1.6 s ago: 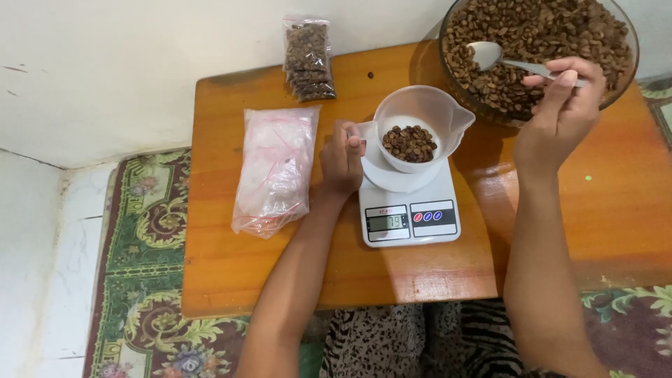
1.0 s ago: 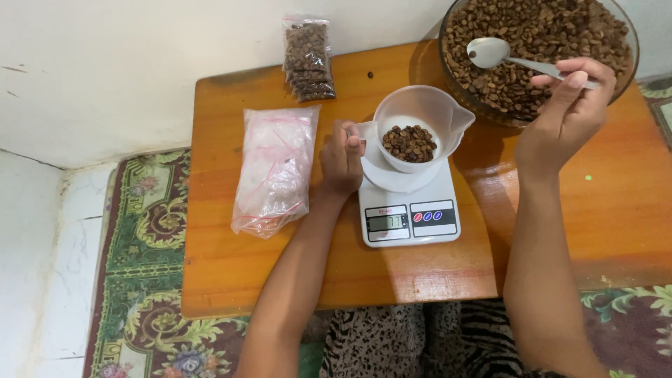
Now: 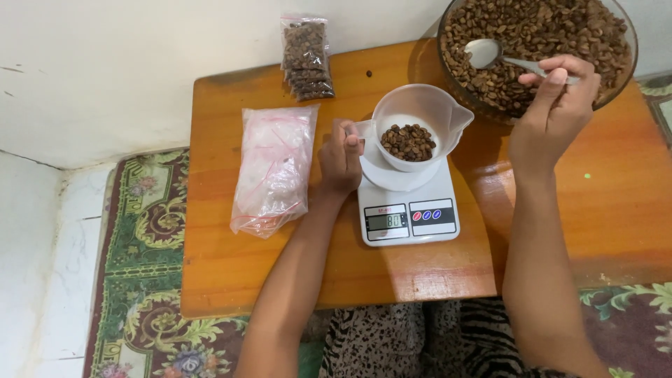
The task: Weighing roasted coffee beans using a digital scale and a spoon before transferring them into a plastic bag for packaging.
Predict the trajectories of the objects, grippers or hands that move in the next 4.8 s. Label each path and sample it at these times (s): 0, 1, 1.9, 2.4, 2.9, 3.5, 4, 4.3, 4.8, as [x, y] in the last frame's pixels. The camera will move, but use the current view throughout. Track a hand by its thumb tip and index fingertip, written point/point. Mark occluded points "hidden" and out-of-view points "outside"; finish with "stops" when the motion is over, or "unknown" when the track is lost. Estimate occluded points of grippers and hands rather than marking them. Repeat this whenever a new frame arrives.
right hand: [561, 71]/[545, 64] [590, 83]/[567, 74] [575, 71]/[558, 63] [609, 89]/[589, 77] [570, 71]/[547, 64] [599, 74]/[573, 69] [563, 68]/[544, 63] [551, 69]/[520, 77] [555, 68]/[539, 63]

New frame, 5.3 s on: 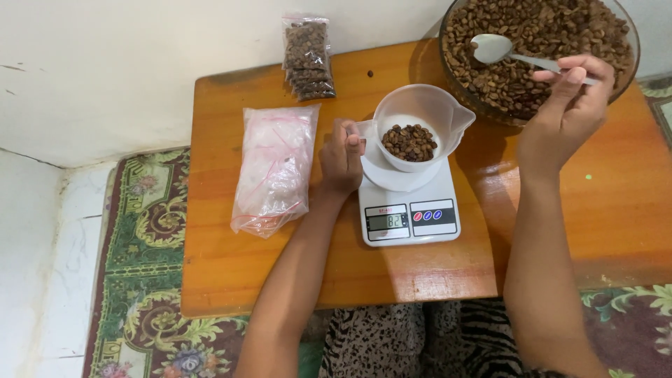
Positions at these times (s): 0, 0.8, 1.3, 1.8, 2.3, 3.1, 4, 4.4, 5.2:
metal spoon: [525, 59] [511, 61] [516, 62] [520, 65] [531, 60] [522, 64] [516, 62] [515, 63] [512, 73]
right hand: [579, 72]/[564, 63] [547, 70]/[532, 64] [576, 74]/[557, 64] [593, 73]/[571, 68] [594, 75]/[576, 69] [589, 72]/[571, 68] [566, 72]/[550, 65] [579, 70]/[562, 64] [608, 83]/[584, 80]

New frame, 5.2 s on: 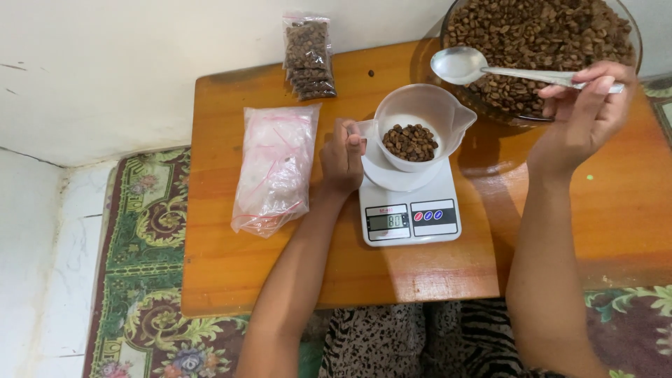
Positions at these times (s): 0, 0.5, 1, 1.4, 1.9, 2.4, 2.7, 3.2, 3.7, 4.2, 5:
metal spoon: [512, 72] [517, 61] [515, 65] [530, 60] [535, 58] [522, 63] [525, 63] [526, 65] [518, 62] [519, 65] [524, 64]
right hand: [608, 82]/[584, 79] [563, 71]/[547, 65] [572, 72]/[557, 68] [608, 74]/[586, 71] [595, 78]/[578, 68] [573, 69]/[559, 64] [579, 71]/[564, 65] [614, 81]/[588, 76] [565, 72]/[549, 66] [579, 70]/[562, 67] [606, 89]/[584, 78]

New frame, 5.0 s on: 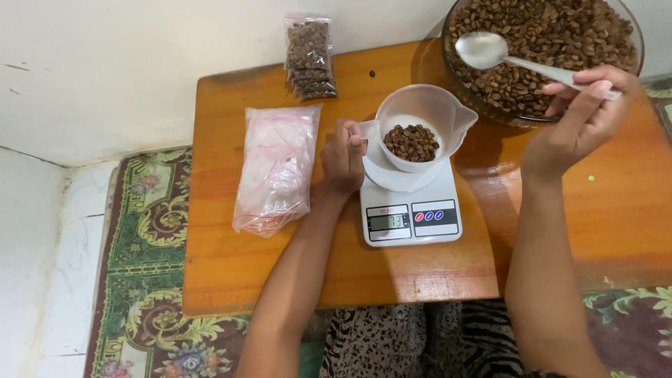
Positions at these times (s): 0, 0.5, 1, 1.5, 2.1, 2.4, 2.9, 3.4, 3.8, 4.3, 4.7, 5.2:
metal spoon: [524, 64] [516, 64] [527, 62] [524, 68] [514, 61] [520, 62] [521, 63] [515, 59] [518, 60] [526, 60] [531, 53] [510, 60]
right hand: [607, 89]/[584, 78] [568, 70]/[549, 66] [589, 72]/[570, 67] [609, 99]/[590, 87] [563, 70]/[548, 64] [578, 71]/[562, 65] [605, 81]/[580, 77] [550, 68]/[533, 62] [564, 71]/[545, 63] [594, 77]/[571, 68] [577, 76]/[566, 63] [549, 72]/[532, 64]

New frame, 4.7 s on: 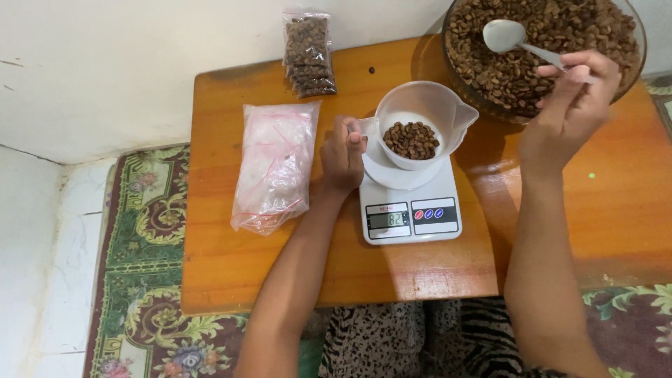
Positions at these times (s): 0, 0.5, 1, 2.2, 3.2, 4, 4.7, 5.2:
metal spoon: [532, 49] [511, 56] [513, 57] [514, 50] [512, 76] [510, 53] [518, 65] [527, 44]
right hand: [579, 72]/[568, 60] [550, 68]/[533, 60] [559, 66]/[540, 60] [554, 67]/[539, 55] [608, 94]/[586, 85] [543, 67]/[529, 54] [600, 90]/[577, 79] [558, 67]/[551, 52]

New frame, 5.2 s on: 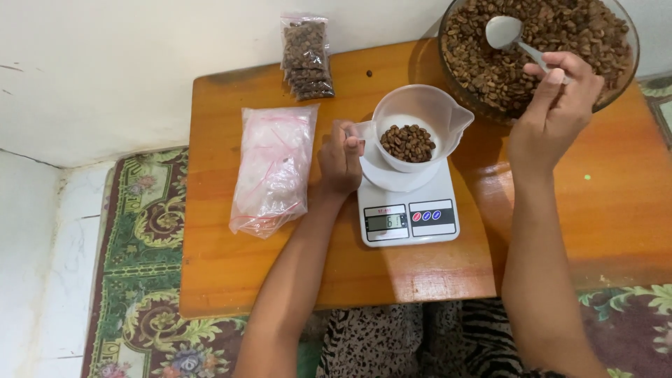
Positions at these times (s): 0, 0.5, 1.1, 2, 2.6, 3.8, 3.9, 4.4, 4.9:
metal spoon: [524, 47] [502, 56] [508, 59] [514, 58] [506, 64] [507, 63] [504, 63] [515, 66] [517, 68]
right hand: [554, 70]/[547, 55] [538, 72]/[525, 59] [561, 71]/[542, 63] [553, 72]/[535, 62] [562, 74]/[544, 66] [543, 74]/[525, 69] [539, 75]/[523, 69] [570, 80]/[550, 74] [581, 83]/[562, 74]

